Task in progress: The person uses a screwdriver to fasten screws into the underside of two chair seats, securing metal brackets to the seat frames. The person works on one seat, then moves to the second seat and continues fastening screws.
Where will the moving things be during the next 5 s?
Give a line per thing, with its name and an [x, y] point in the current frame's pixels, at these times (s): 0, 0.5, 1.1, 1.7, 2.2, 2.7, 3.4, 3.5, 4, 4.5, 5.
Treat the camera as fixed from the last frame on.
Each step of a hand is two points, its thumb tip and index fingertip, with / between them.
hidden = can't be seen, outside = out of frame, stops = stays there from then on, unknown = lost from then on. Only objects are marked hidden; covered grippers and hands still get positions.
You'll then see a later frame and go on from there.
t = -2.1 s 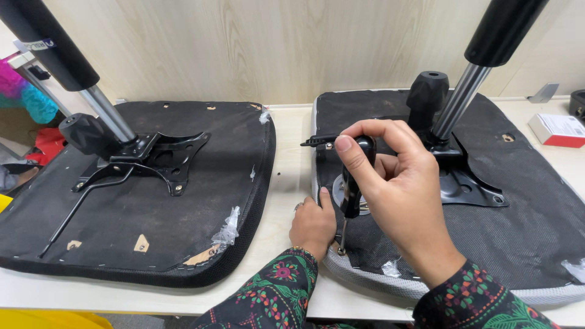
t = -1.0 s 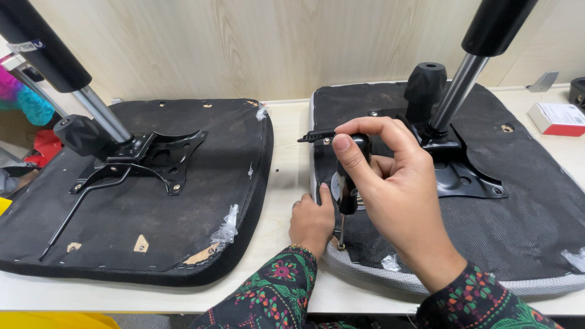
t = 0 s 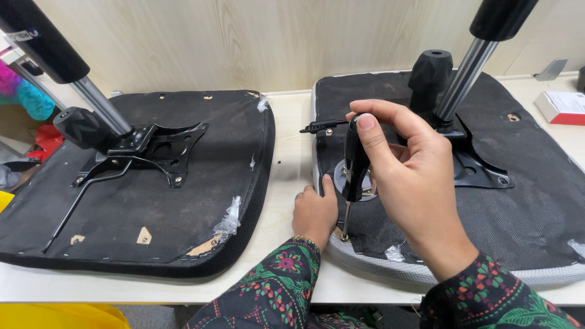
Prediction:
right hand: [359, 122]/[354, 110] [352, 126]/[352, 108] [338, 131]/[349, 120] [342, 129]/[346, 116] [342, 131]/[346, 118] [341, 132]/[347, 121] [364, 121]/[358, 108] [355, 126]/[356, 115] [352, 125]/[356, 116] [348, 126]/[354, 115] [344, 121]/[347, 111]

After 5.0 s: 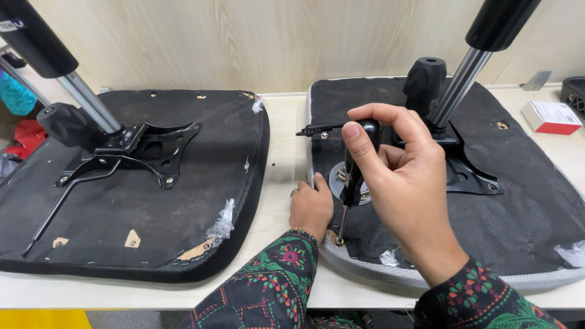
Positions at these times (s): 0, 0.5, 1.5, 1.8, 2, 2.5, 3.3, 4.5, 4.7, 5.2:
black-handled screwdriver: [352, 182] [352, 180] [359, 178] [353, 178] [355, 177] [358, 174] [361, 178] [363, 181] [359, 177] [362, 176]
left hand: [317, 175]/[308, 190] [317, 174]/[309, 190] [324, 173]/[311, 190] [321, 174]/[312, 189] [320, 176]/[312, 189] [338, 173]/[329, 149] [374, 206]/[373, 175] [378, 207]/[341, 146] [378, 205]/[334, 151] [377, 203]/[337, 157]
right hand: [349, 127]/[351, 117] [347, 128]/[349, 117] [354, 124]/[356, 117] [350, 130]/[353, 114] [352, 127]/[354, 117] [357, 124]/[357, 116] [368, 126]/[367, 113] [356, 136]/[366, 118] [360, 133]/[364, 110] [363, 130]/[365, 113]

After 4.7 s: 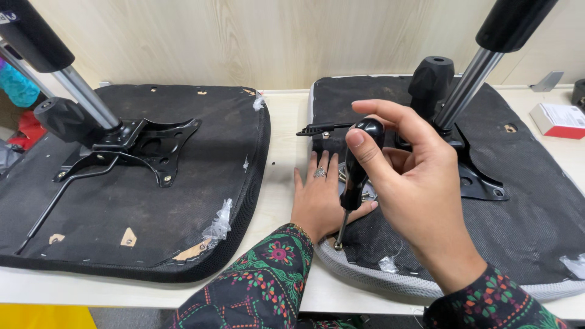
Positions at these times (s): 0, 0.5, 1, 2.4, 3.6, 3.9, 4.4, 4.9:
black-handled screwdriver: [354, 185] [357, 184] [358, 187] [364, 193] [349, 192] [348, 189] [339, 181] [335, 181]
left hand: [376, 210]/[332, 153] [375, 208]/[335, 159] [364, 197]/[327, 147] [316, 178]/[309, 171] [318, 169]/[309, 182] stops
right hand: [355, 139]/[360, 115] [358, 136]/[361, 118] [367, 138]/[369, 114] [382, 145]/[376, 123] [354, 145]/[360, 120] [354, 145]/[366, 111] [335, 137]/[340, 114] [333, 125]/[332, 110]

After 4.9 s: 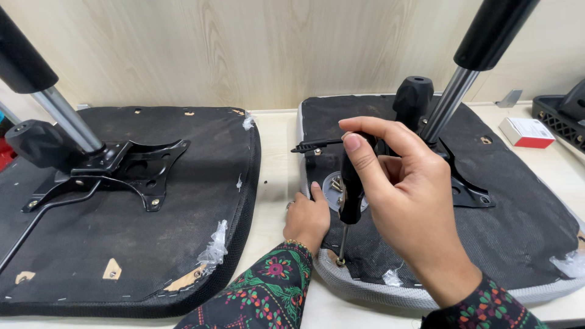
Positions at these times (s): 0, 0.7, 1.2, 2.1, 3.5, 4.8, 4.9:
black-handled screwdriver: [351, 197] [371, 210] [368, 213] [366, 218] [379, 212] stops
right hand: [348, 143]/[344, 129] [376, 157]/[378, 147] [367, 161]/[370, 148] [378, 174]/[380, 148] [383, 168]/[376, 149] [381, 173]/[374, 141] [384, 174]/[377, 143]

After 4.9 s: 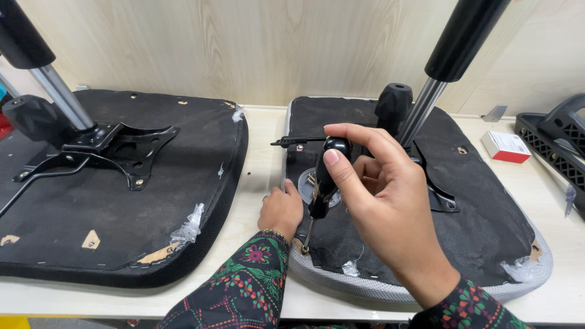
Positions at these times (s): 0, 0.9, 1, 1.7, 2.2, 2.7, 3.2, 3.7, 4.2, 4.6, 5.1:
black-handled screwdriver: [323, 195] [310, 191] [306, 193] [308, 193] [313, 194] [313, 193] [315, 192] [314, 194] [314, 194] [314, 190] [316, 189]
right hand: [327, 160]/[326, 134] [308, 153]/[312, 128] [304, 156]/[310, 131] [303, 158]/[308, 134] [303, 161]/[311, 137] [310, 162]/[313, 136] [318, 158]/[315, 132] [310, 159]/[310, 137] [308, 157]/[310, 138] [317, 155]/[313, 128] [319, 151]/[314, 127]

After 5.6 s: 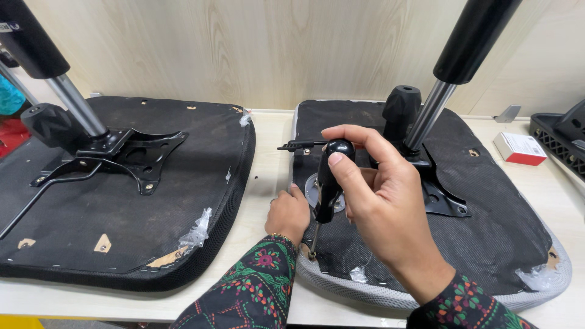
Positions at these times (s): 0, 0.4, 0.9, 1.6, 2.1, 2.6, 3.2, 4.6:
right hand: [331, 158]/[326, 138] [319, 162]/[320, 140] [321, 158]/[320, 137] [335, 155]/[329, 141] [325, 161]/[327, 139] [317, 168]/[320, 139] [323, 168]/[328, 136] [325, 166]/[325, 138]

